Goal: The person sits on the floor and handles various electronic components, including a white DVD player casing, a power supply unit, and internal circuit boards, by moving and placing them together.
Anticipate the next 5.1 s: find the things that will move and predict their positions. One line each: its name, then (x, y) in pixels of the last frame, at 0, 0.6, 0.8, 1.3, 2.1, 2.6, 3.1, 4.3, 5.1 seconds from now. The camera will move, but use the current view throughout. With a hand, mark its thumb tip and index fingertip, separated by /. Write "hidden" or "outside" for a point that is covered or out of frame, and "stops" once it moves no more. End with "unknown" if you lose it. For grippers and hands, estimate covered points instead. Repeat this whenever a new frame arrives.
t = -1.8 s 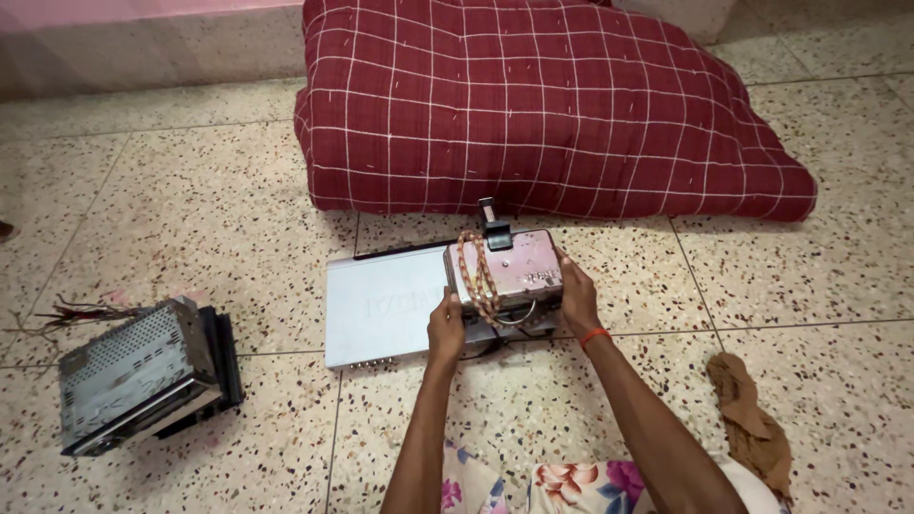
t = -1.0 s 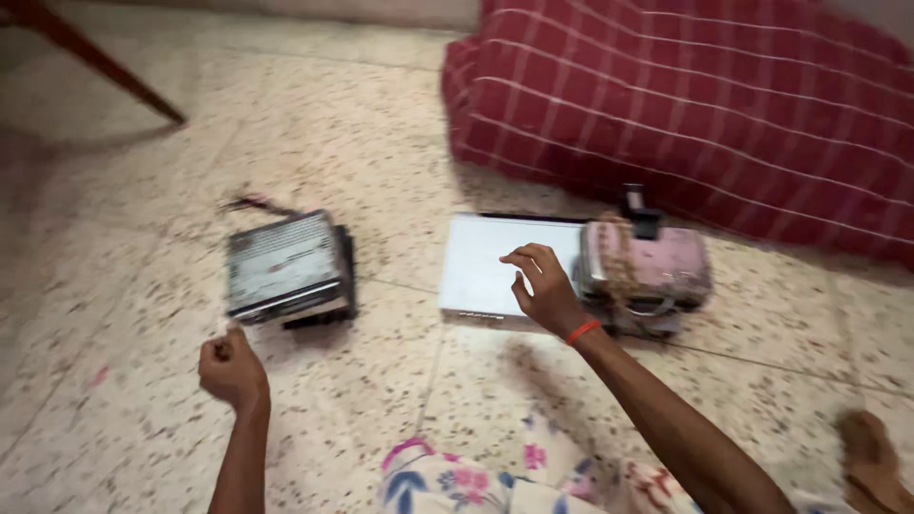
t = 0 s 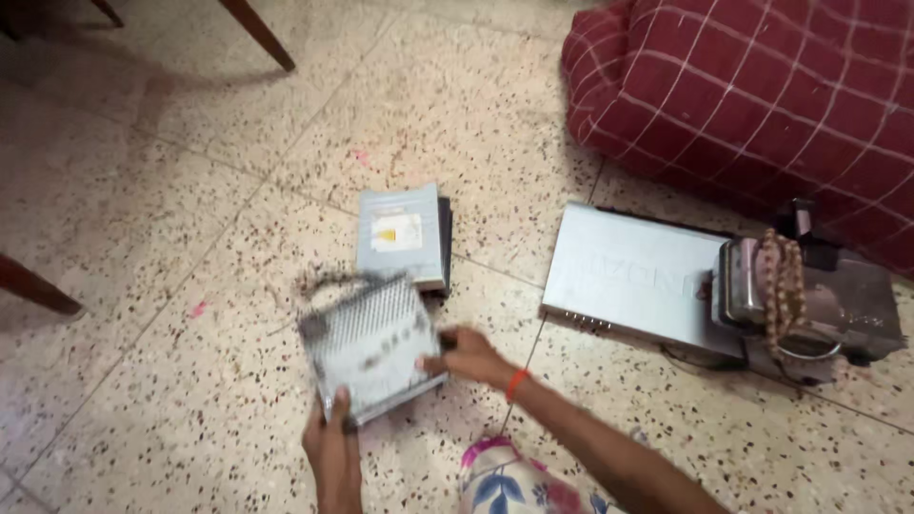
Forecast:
perforated silver car stereo with wires: (373, 348) (391, 374) (400, 380) stops
gray optical drive with label: (400, 236) (400, 236) (400, 236) (405, 235) (424, 262) (492, 300) (578, 279) (632, 250) (633, 251)
left hand: (342, 390)/(337, 383) (361, 409)/(344, 410) (345, 379)/(322, 373) (398, 260)/(384, 276) (421, 291)/(388, 289) (467, 333)/(449, 315) (580, 328)/(554, 306) (563, 265)/(571, 276) (559, 272)/(564, 266)
right hand: (414, 368)/(427, 355) (438, 373)/(457, 382) (439, 322)/(454, 313) (435, 265)/(444, 278) (458, 288)/(462, 286) (534, 341)/(527, 326) (654, 289)/(654, 275) (642, 297)/(630, 269) (642, 295)/(630, 269)

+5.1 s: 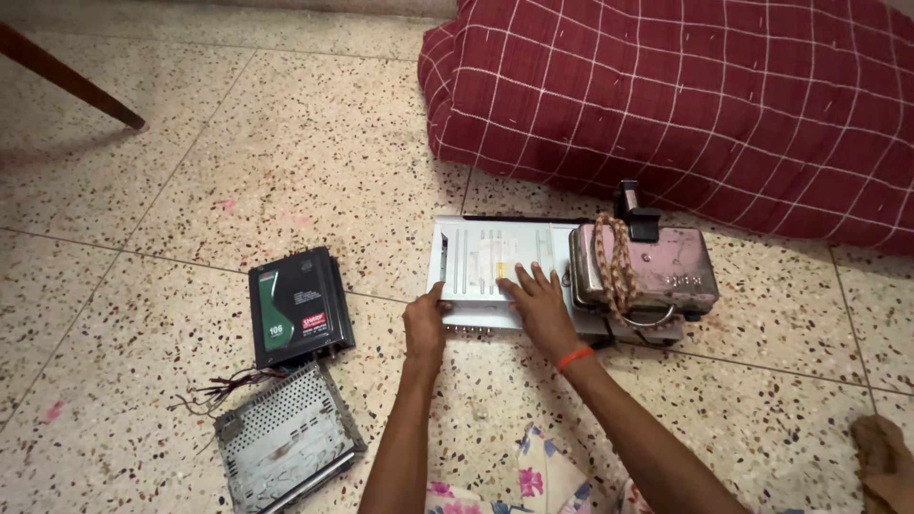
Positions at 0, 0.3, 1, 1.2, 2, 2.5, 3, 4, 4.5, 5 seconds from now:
gray optical drive with label: (497, 264) (497, 261) (500, 260) (500, 303) stops
black and green power supply unit: (300, 307) (300, 307) (300, 307) (300, 307) (313, 301) (355, 243) (506, 245) (482, 242) (506, 245) (504, 248)
left hand: (436, 295)/(442, 287) (437, 291)/(443, 280) (445, 287)/(445, 279) (394, 292)/(369, 265) (296, 322)/(280, 317) (333, 274)/(314, 267) (484, 267)/(462, 265) (476, 273)/(464, 276) (540, 282)/(526, 286) (514, 282)/(516, 286)
right hand: (512, 303)/(498, 281) (512, 302)/(499, 278) (515, 300)/(501, 276) (507, 309)/(496, 280) (348, 322)/(349, 308) (405, 273)/(401, 249) (554, 274)/(555, 258) (497, 222)/(519, 207) (499, 202)/(507, 199) (485, 205)/(532, 231)

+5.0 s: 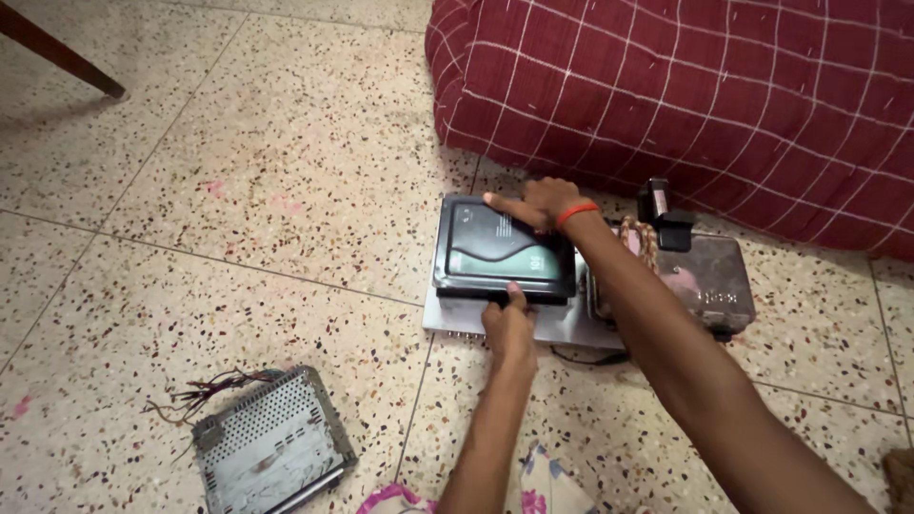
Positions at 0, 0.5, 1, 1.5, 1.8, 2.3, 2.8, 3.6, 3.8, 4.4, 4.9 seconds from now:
perforated silver car stereo with wires: (273, 444) (273, 444) (273, 444) (273, 444) (273, 444) (276, 434) (281, 432) (295, 400) (375, 299) (514, 234) (515, 242)
black and green power supply unit: (506, 247) (493, 249) (502, 252) (492, 253) (504, 290) stops
left hand: (514, 286)/(516, 289) (496, 285)/(484, 278) (515, 285)/(519, 283) (518, 289)/(511, 287) (299, 459)/(292, 443) (255, 444)/(209, 462) (225, 464)/(213, 459) (218, 437)/(219, 418) (293, 318)/(296, 299) (450, 216)/(441, 212) (449, 220)/(445, 228)
right hand: (486, 201)/(538, 231) (501, 200)/(509, 203) (499, 200)/(504, 203) (502, 214)/(490, 190) (451, 354)/(441, 341) (298, 433)/(335, 417) (308, 430)/(332, 397) (329, 410)/(353, 350) (431, 291)/(449, 255) (575, 221)/(573, 246) (568, 229)/(570, 249)

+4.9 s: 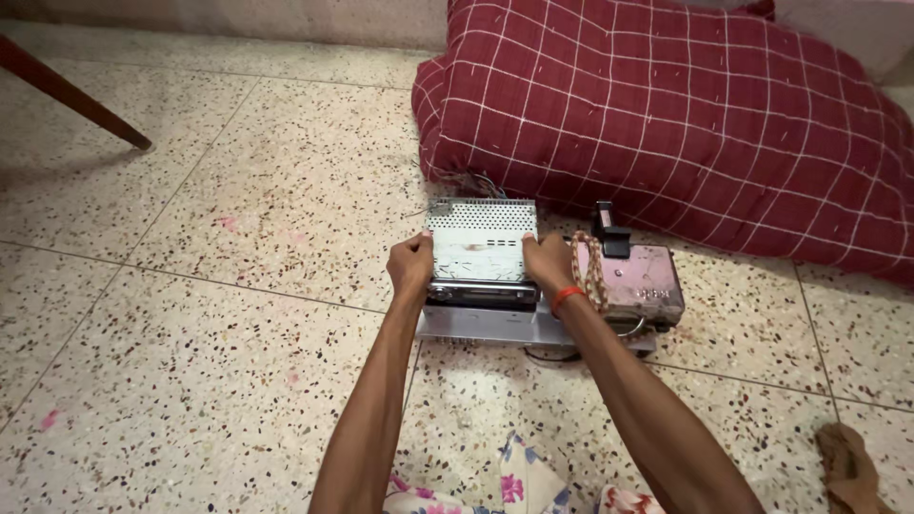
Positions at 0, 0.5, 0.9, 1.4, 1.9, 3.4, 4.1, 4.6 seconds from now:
perforated silver car stereo with wires: (483, 247) (487, 245) (487, 245) (486, 246) (487, 246) (520, 370) stops
left hand: (428, 232)/(427, 241) (444, 255)/(430, 238) (440, 247)/(429, 236) (440, 246)/(424, 238) (440, 247)/(422, 242) (636, 314)/(581, 232) (612, 351)/(619, 312) (687, 342)/(668, 384)
right hand: (524, 234)/(530, 253) (518, 268)/(544, 242) (519, 268)/(547, 247) (521, 266)/(545, 245) (521, 268)/(547, 245) (690, 318)/(717, 248) (744, 325)/(742, 318) (680, 338)/(684, 360)

